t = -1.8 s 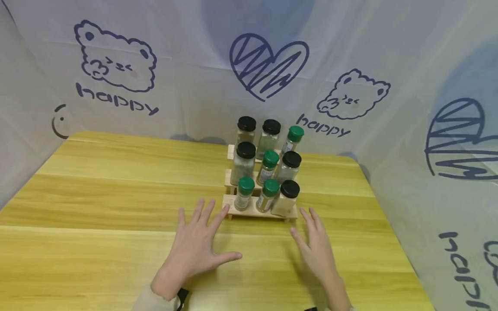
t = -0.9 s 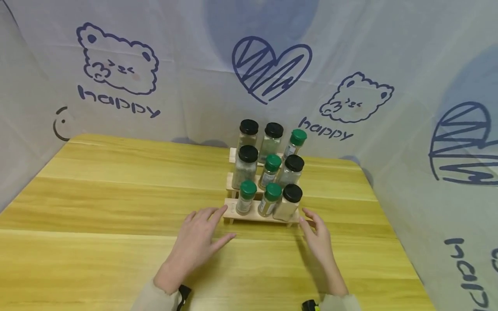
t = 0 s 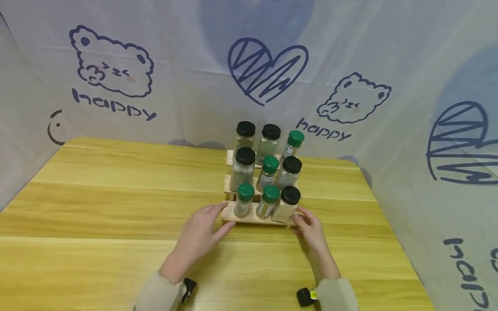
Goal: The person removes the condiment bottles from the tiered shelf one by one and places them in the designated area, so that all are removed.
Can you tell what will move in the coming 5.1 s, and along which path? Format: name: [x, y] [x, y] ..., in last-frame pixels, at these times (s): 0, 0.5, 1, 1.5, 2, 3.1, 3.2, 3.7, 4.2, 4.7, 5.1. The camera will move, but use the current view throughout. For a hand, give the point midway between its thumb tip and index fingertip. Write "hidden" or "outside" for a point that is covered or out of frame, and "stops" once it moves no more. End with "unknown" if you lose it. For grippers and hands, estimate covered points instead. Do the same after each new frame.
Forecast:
small green-capped spice bottle: [244, 200] [244, 200] [244, 200] [244, 199] [245, 200] [245, 202] [244, 202] [239, 202] [229, 201] [219, 197] [213, 193]
left hand: [231, 210] [231, 203] [239, 194] [242, 191] [244, 189] [247, 192] [246, 192] [240, 193] [230, 191] [220, 188] [214, 184]

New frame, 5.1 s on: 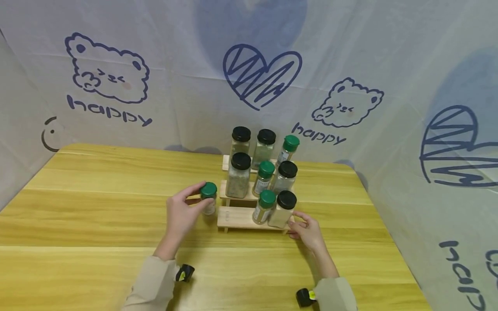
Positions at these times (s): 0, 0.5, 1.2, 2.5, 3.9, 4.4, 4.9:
small green-capped spice bottle: [209, 198] [206, 193] [207, 187] [213, 181] stops
left hand: [210, 189] [208, 184] [209, 178] [214, 171] [212, 172] [207, 175] [204, 178]

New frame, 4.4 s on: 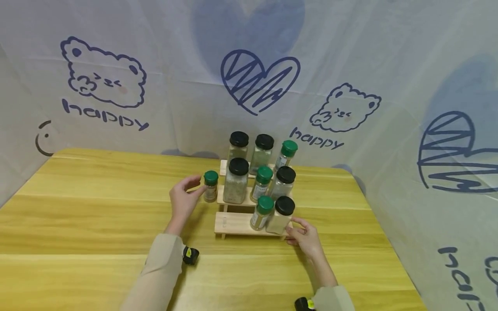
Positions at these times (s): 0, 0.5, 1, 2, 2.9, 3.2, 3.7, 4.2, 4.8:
small green-capped spice bottle: [262, 213] [262, 213] [262, 213] [262, 213] [262, 213] [262, 212] [263, 212] [260, 212] [251, 213]
left hand: [205, 180] [201, 183] [211, 187] [244, 199] [261, 200] [264, 200] [266, 201] [262, 200] [254, 201]

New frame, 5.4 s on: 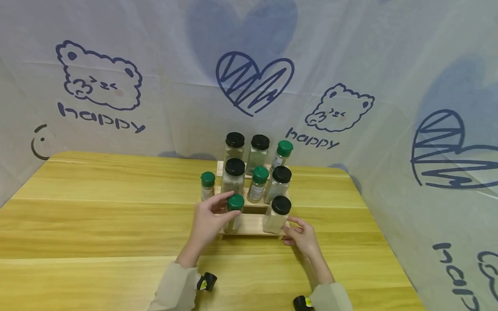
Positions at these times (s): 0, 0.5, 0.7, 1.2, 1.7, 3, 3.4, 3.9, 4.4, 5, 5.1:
small green-capped spice bottle: [234, 211] [224, 209] [221, 208] [210, 205] [201, 203] [196, 192] [194, 190] [192, 188] stops
left hand: [237, 200] [226, 197] [222, 196] [211, 192] [202, 191] [198, 181] [197, 179] [194, 176] [193, 176] [191, 177] [190, 178]

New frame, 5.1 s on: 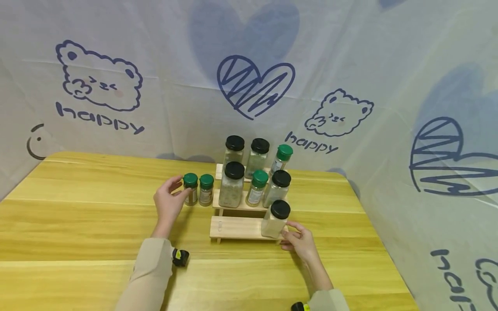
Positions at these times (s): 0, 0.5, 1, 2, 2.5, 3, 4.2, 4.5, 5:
left hand: [188, 181] [186, 185] [194, 189] [211, 191] [225, 196] [238, 201] [269, 204] [272, 204] [277, 206]

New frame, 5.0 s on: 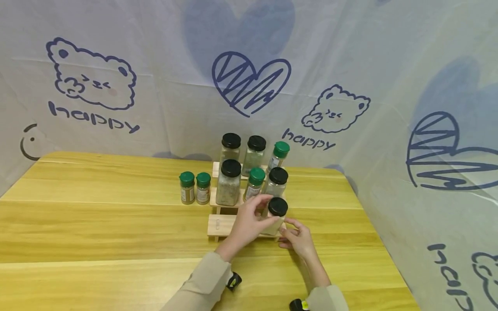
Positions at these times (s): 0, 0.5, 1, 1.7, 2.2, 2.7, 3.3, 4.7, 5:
black-capped square jar of pale powder: [273, 216] [273, 216] [273, 216] [266, 216] [260, 216] [253, 217] [239, 215] [200, 206] [192, 204]
left hand: [274, 204] [276, 205] [274, 206] [266, 206] [260, 207] [254, 207] [240, 205] [201, 196] [193, 194]

